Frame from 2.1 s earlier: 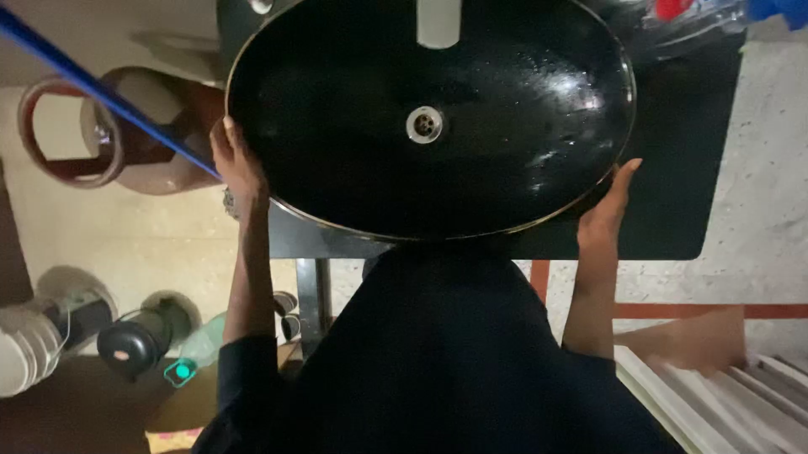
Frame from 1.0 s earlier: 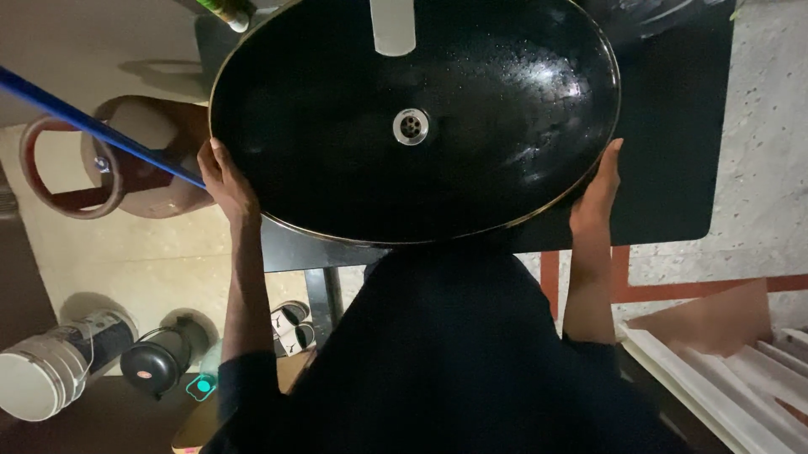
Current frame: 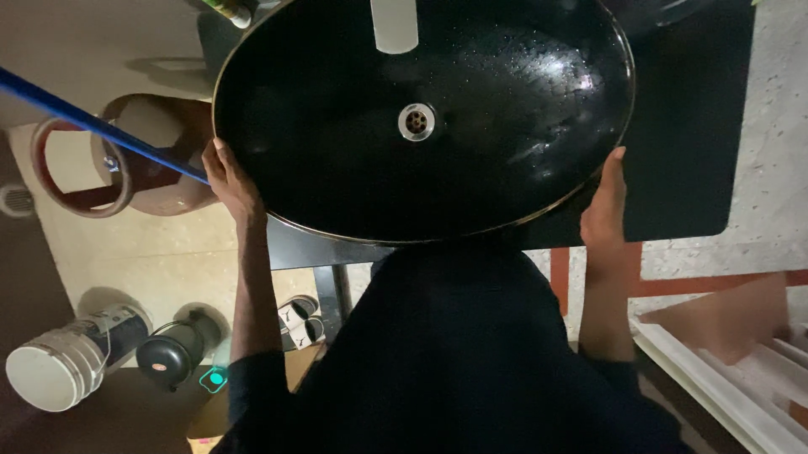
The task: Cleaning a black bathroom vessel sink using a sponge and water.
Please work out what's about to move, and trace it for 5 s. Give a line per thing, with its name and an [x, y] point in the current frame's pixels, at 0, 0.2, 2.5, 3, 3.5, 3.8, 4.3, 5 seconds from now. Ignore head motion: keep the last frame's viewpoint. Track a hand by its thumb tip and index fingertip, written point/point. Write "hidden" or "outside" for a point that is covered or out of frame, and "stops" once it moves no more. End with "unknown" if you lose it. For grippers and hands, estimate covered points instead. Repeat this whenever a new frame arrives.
dark green scrub sponge: hidden hidden hidden hidden [470, 148] [467, 165] [384, 222] [426, 176]
right hand: [621, 160]/[615, 153] [631, 154]/[620, 146] [483, 185]/[481, 176] [481, 207]/[477, 192] [470, 176]/[466, 172] [477, 169]/[459, 170] [393, 226]/[388, 220] [441, 192]/[434, 188]

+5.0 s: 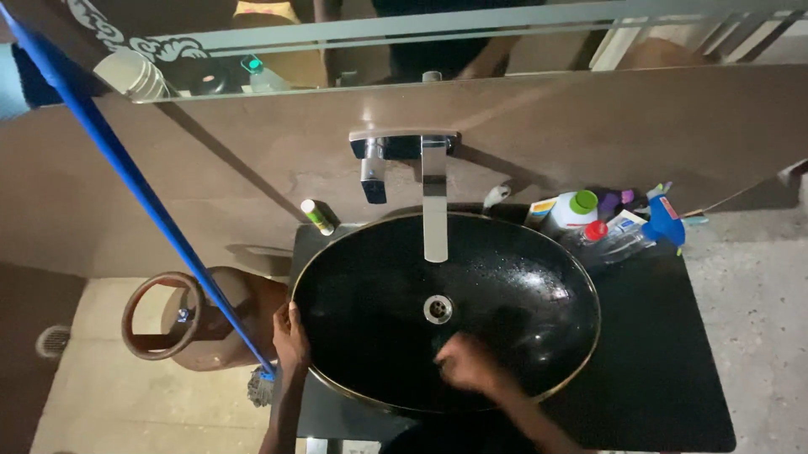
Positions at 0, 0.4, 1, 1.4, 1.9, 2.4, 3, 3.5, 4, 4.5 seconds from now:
dark green scrub sponge: [443, 346] [539, 273] [492, 378] [590, 295] [516, 331] [523, 316] [495, 309] [455, 288] [448, 286] [461, 264]
chrome faucet handle: [374, 184] [374, 184] [374, 184] [374, 184] [374, 184] [449, 147] [450, 152] [429, 166] [425, 193] [425, 193]
left hand: [292, 305]/[291, 303] [288, 300]/[286, 297] [312, 303]/[313, 301] [316, 304]/[316, 304] [341, 283]/[325, 272] [408, 157]/[405, 152] [419, 154]/[423, 174] [416, 160]/[415, 189] [322, 322]/[314, 319] [315, 409]/[311, 405]
right hand: [455, 362]/[448, 357] [516, 285]/[518, 285] [497, 382]/[484, 377] [584, 307]/[575, 288] [531, 315]/[514, 309] [527, 310]/[515, 308] [503, 290]/[488, 291] [478, 265]/[457, 275] [474, 263]/[458, 262] [493, 256]/[481, 246]

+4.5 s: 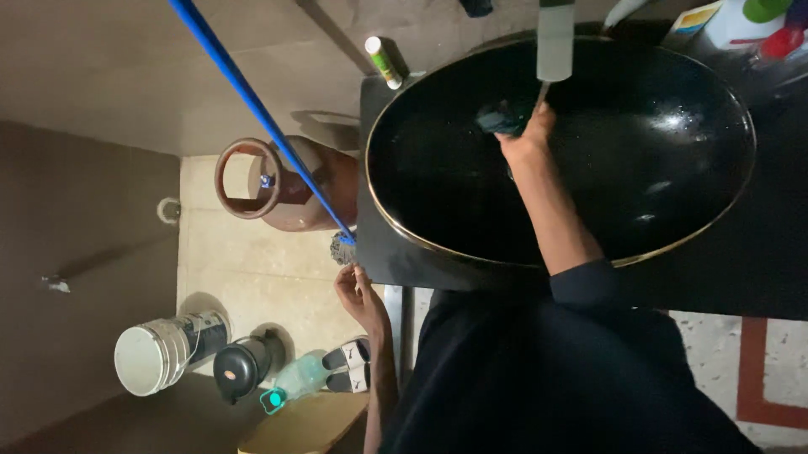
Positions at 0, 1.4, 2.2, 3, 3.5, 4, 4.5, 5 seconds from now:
dark green scrub sponge: [504, 119] [529, 129] [462, 95] [563, 115] [517, 120] [498, 115] [531, 136] [530, 134]
left hand: [357, 272]/[352, 269] [328, 308]/[328, 304] [356, 359]/[358, 354] [296, 344]/[298, 340] [339, 335]/[340, 331] [345, 341]/[346, 337] [340, 333]/[340, 328] [341, 332]/[341, 327]
right hand: [544, 104]/[528, 94] [556, 100]/[542, 105] [473, 78]/[454, 75] [598, 102]/[578, 109] [545, 99]/[522, 100] [507, 90]/[507, 83] [563, 111]/[544, 118] [564, 112]/[562, 117]

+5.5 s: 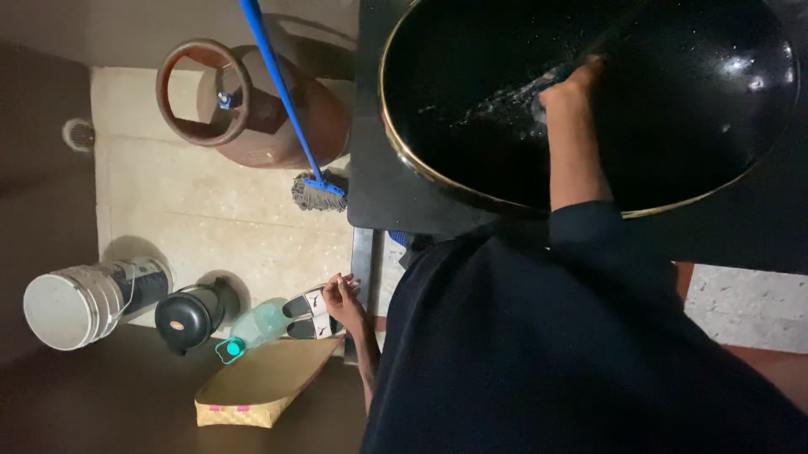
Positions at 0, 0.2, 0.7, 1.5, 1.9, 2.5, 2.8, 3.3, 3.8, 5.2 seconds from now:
dark green scrub sponge: [562, 76] [571, 62] [568, 58] [569, 62] [564, 69] [563, 75] [564, 75] [560, 67] [565, 64] [572, 54]
right hand: [611, 43]/[586, 40] [605, 47]/[580, 39] [601, 43]/[575, 29] [601, 44]/[581, 33] [589, 49]/[578, 40] [591, 51]/[571, 50] [592, 56]/[576, 50] [586, 51]/[574, 39] [584, 40]/[573, 29] [590, 46]/[590, 28]

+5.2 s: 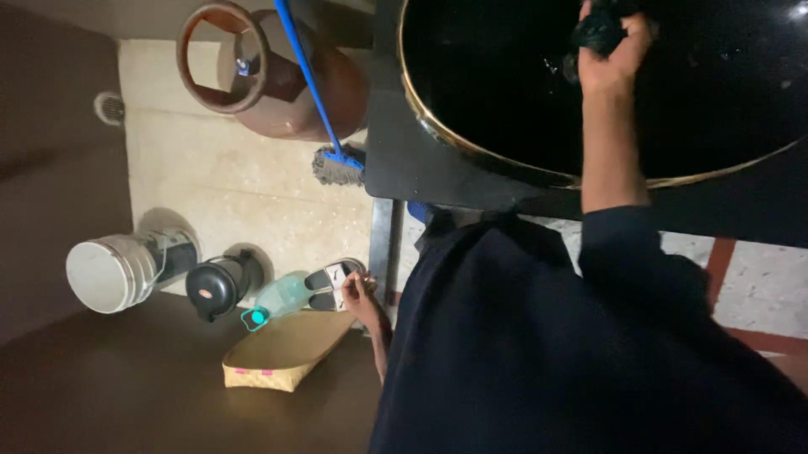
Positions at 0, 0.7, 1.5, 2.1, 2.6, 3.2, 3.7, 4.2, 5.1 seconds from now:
dark green scrub sponge: [600, 30] [573, 44] [589, 40] [578, 28] [587, 18] [597, 23] [595, 9] [585, 31] [599, 28]
right hand: [620, 20]/[621, 0] [596, 30]/[598, 6] [584, 35]/[580, 15] outside outside [640, 6]/outside [646, 4]/outside [640, 13]/outside [666, 2]/outside

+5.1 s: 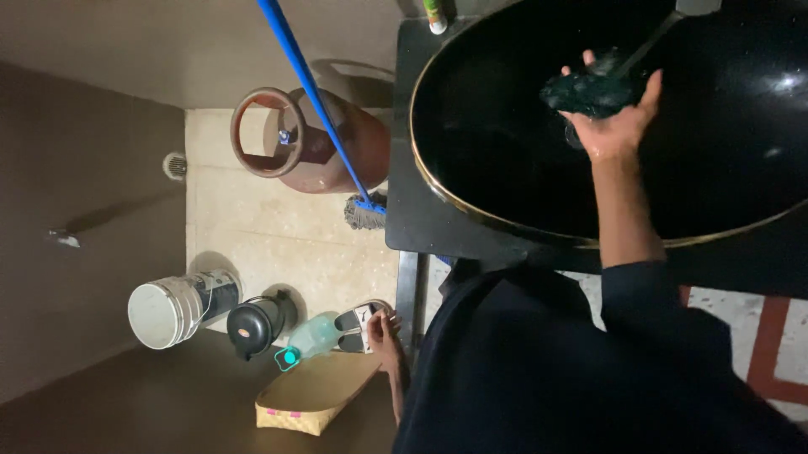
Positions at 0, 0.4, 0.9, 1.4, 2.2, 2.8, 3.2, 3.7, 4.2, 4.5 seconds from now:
dark green scrub sponge: [592, 92] [593, 97] [595, 100] [590, 105] [594, 97] [604, 93] [596, 105] [581, 104] [573, 101] [580, 101]
right hand: [652, 69]/[609, 47] [621, 75]/[597, 69] [631, 80]/[604, 71] [624, 89]/[598, 82] [629, 85]/[606, 72] [659, 90]/[624, 71] [611, 91]/[617, 82] [590, 104]/[603, 84] [591, 89]/[588, 87] [603, 79]/[598, 82]

